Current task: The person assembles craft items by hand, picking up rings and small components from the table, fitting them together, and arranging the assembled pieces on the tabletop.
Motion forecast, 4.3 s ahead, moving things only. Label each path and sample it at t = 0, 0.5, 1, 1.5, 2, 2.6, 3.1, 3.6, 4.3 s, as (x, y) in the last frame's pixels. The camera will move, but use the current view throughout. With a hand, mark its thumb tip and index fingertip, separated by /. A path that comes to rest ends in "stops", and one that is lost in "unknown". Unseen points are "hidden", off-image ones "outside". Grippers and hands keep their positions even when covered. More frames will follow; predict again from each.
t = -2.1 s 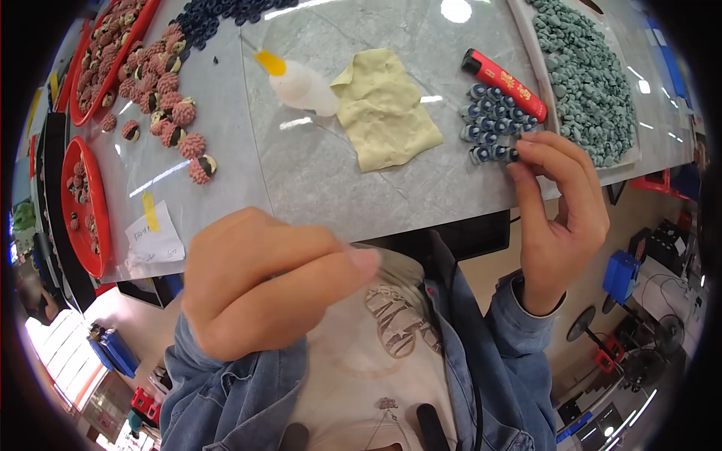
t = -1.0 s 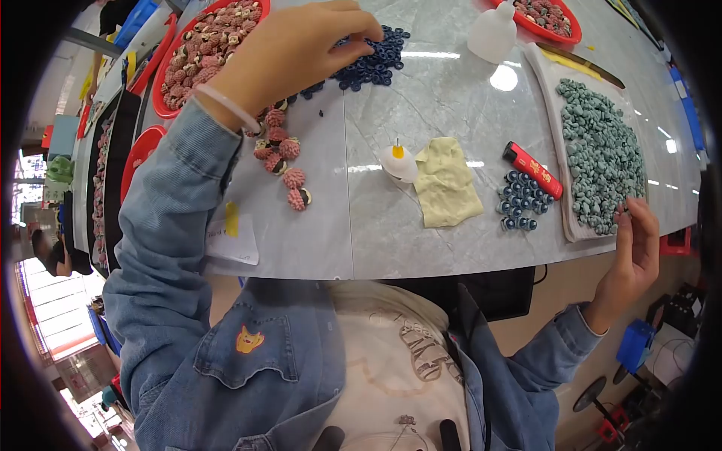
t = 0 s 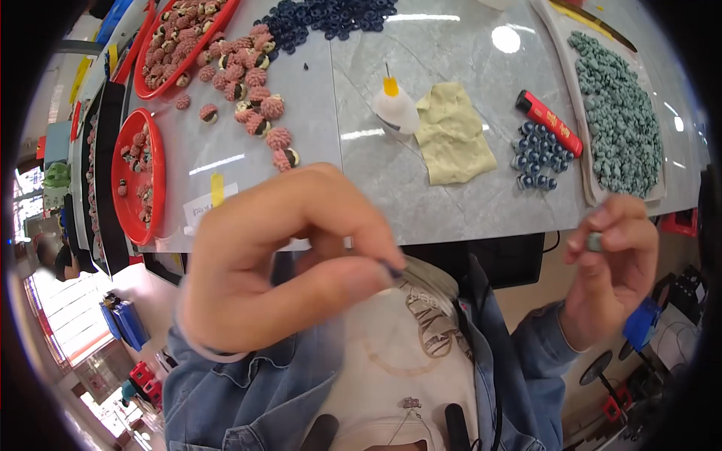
small green component: (593, 241) (486, 259) (488, 251) (484, 244) (489, 255) (532, 235) (559, 220) (555, 178) hidden
dark blue ring: (391, 271) (470, 266) (476, 253) (477, 245) hidden hidden (557, 224) (553, 179) hidden
left hand: (369, 278)/(367, 256) (452, 276)/(448, 253) (460, 261)/(460, 233) (459, 251)/(451, 216) (459, 253)/(472, 240) (472, 272)/(462, 247) (455, 248)/(463, 215) (443, 249)/(458, 241) (194, 71)/(217, 35)
right hand: (590, 249)/(605, 235) (486, 271)/(505, 253) (478, 271)/(503, 255) (478, 268)/(505, 250) (482, 274)/(505, 250) (479, 275)/(500, 251) (554, 243)/(565, 214) (563, 187)/(569, 173) (633, 162)/(634, 145)

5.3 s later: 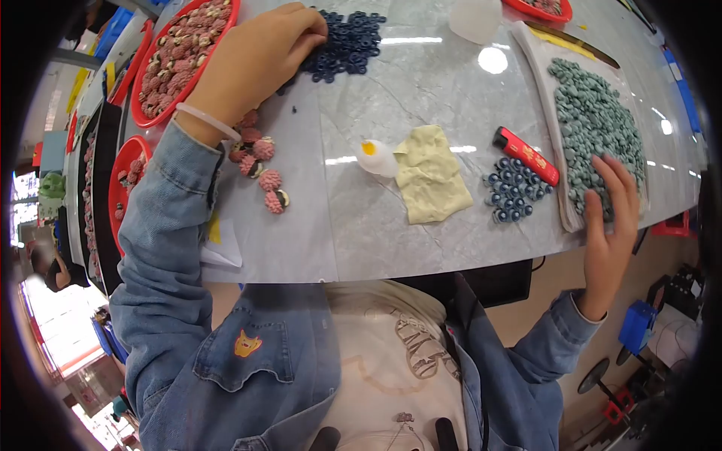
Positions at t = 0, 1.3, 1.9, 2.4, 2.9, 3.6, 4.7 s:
small green component: hidden (531, 275) (450, 283) (451, 282) (457, 279) (526, 209) hidden
dark blue ring: hidden (423, 287) hidden hidden (451, 283) (523, 211) hidden
left hand: (324, 37)/(325, 29) (408, 289)/(405, 268) (423, 291)/(430, 278) (438, 299)/(423, 278) (444, 294)/(435, 269) (403, 281)/(406, 279) (249, 23)/(262, 8)
right hand: (601, 187)/(603, 169) (533, 285)/(538, 268) (449, 309)/(468, 268) (449, 306)/(466, 267) (454, 292)/(476, 270) (528, 222)/(533, 207) (607, 175)/(604, 159)

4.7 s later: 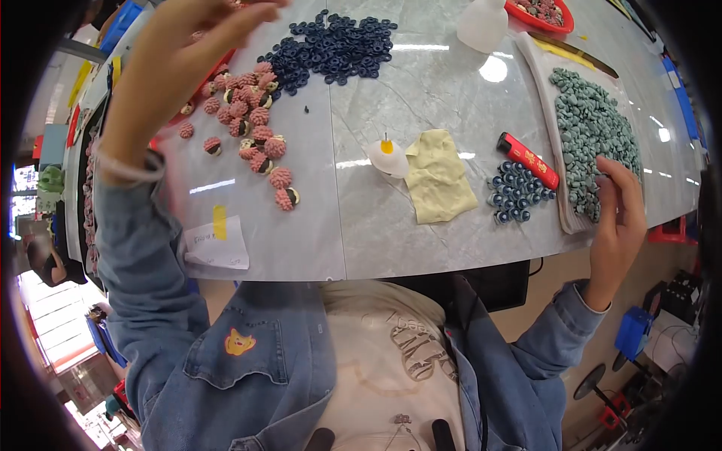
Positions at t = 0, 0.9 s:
left hand: (266, 18)/(279, 4) (350, 42)/(345, 32)
right hand: (607, 181)/(604, 165) (614, 237)/(619, 219)

